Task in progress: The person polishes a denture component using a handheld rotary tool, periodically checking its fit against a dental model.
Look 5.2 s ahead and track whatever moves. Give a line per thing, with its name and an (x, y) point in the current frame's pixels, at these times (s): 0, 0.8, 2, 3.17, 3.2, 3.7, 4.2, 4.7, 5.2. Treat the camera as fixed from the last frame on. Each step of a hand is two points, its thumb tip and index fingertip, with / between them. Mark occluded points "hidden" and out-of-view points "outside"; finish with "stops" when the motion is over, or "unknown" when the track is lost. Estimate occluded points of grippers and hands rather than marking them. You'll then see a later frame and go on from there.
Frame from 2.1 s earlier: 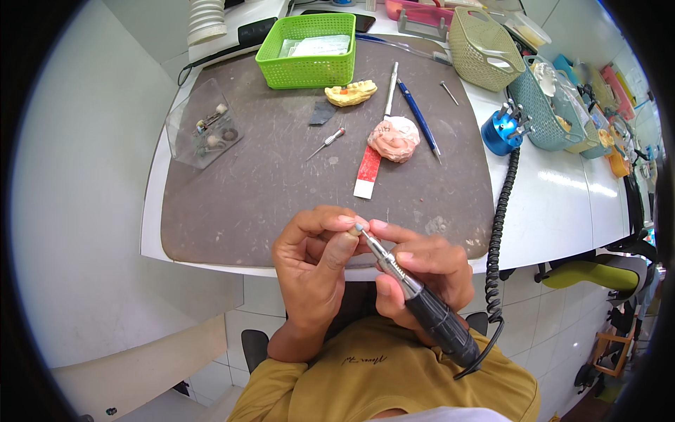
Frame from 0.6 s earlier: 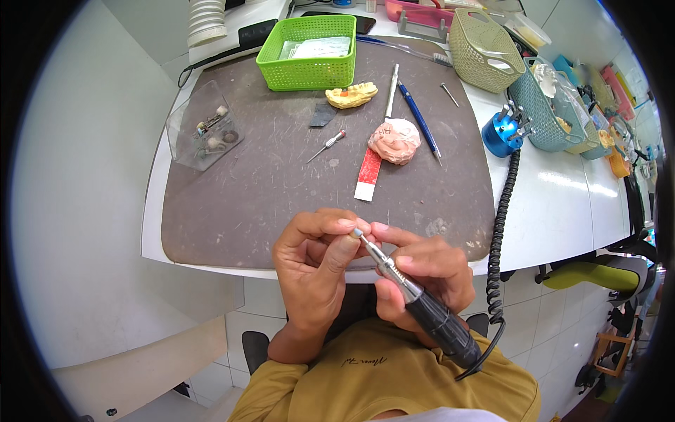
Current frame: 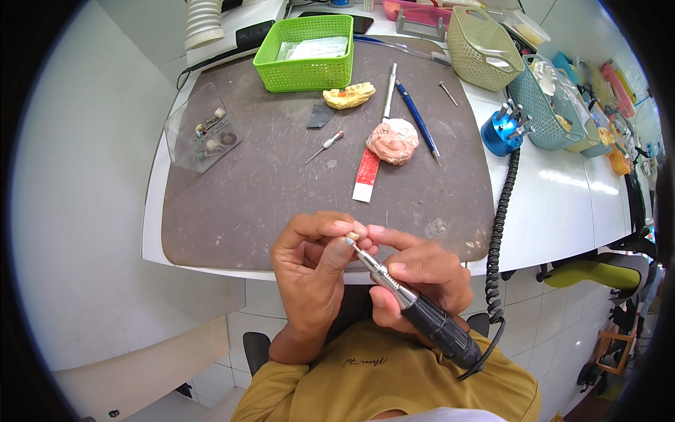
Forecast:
small tooth-colored dental crown: (352, 236) (357, 250) hidden hidden hidden hidden (332, 27) (323, 54) (330, 62)
black and silver rotary handpiece: (417, 308) (424, 253) (451, 112) stops
yellow dental arch model: (348, 97) (348, 97) (348, 97) (349, 95) (349, 95) (345, 93) (292, 54) (314, 69) (319, 71)
left hand: (344, 241)/(338, 229) (352, 253)/(346, 239) (351, 239)/(343, 227) (335, 112)/(327, 86) (336, 112)/(327, 88) (332, 104)/(332, 83) (262, 41)/(280, 23) (322, 90)/(297, 35) (328, 98)/(302, 38)
right hand: (370, 288)/(404, 258) (369, 243)/(370, 198) (450, 120)/(456, 98) (432, 193)/(418, 181) (433, 193)/(418, 181) (434, 179)/(427, 169) (342, 30)/(342, 23) (337, 53)/(332, 52) (341, 64)/(337, 57)

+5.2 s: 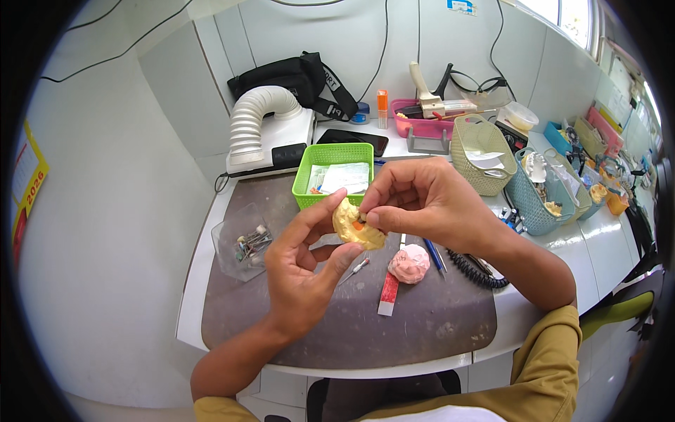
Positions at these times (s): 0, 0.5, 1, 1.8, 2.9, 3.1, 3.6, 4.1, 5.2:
small tooth-colored dental crown: (363, 216) (363, 220) (365, 222) (354, 218) (337, 235) (344, 236) (341, 239) (341, 243) (336, 239)
yellow dental arch model: (356, 228) (356, 229) (359, 231) (352, 227) (342, 248) (346, 245) (345, 248) (343, 240) (335, 251)
left hand: (362, 246)/(340, 191) (362, 248)/(340, 191) (364, 252)/(340, 193) (358, 247)/(330, 196) (361, 276)/(333, 226) (366, 272)/(341, 227) (364, 273)/(336, 223) (360, 265)/(333, 220) (359, 284)/(312, 223)
right hand: (371, 220)/(368, 211) (372, 215)/(367, 212) (373, 216)/(378, 219) (366, 230)/(369, 214) (377, 258)/(367, 223) (380, 253)/(370, 219) (381, 254)/(370, 221) (377, 248)/(372, 226) (371, 257)/(363, 226)

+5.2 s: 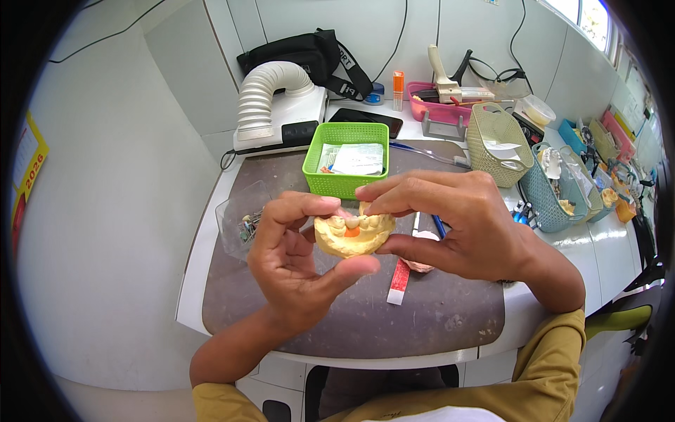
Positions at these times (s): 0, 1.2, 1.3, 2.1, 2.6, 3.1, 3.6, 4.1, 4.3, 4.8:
small tooth-colored dental crown: (352, 222) (347, 220) (348, 219) (358, 210) (370, 298) (329, 301) (345, 319) (366, 318) (371, 326) (385, 340)
black and silver rotary handpiece: hidden hidden hidden hidden (474, 228) (468, 217) (468, 225) (530, 287) (478, 352) (448, 385)
yellow dental arch model: (354, 235) (351, 234) (352, 234) (377, 219) (386, 306) stops
left hand: (374, 271)/(327, 204) (368, 270)/(321, 204) (366, 270)/(321, 205) (355, 214)/(353, 205) (360, 303)/(364, 298) (321, 308)/(327, 290) (332, 322)/(344, 309) (358, 325)/(361, 308) (366, 332)/(369, 316) (378, 344)/(381, 330)
right hand: (387, 243)/(381, 208) (382, 253)/(383, 218) (382, 254)/(384, 218) (397, 220)/(391, 200) (409, 307)/(398, 294) (478, 238)/(493, 230) (478, 239)/(492, 229) (535, 295)/(502, 325) (466, 366)/(432, 351) (396, 372)/(427, 351)

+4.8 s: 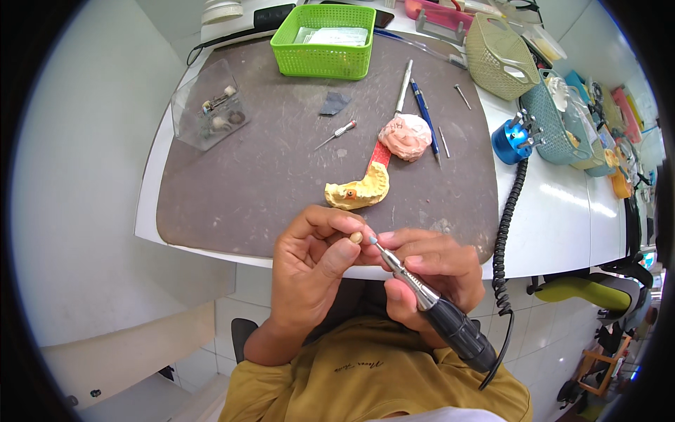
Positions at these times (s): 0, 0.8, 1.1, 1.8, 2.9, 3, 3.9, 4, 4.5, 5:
left hand: (347, 242)/(351, 224) (352, 248)/(356, 232) (353, 247)/(354, 233) (354, 248)/(354, 237) (355, 248)/(360, 236) (356, 248)/(361, 236) (354, 247)/(362, 236) (354, 248)/(362, 237) (356, 247)/(360, 237) (354, 246)/(356, 232)

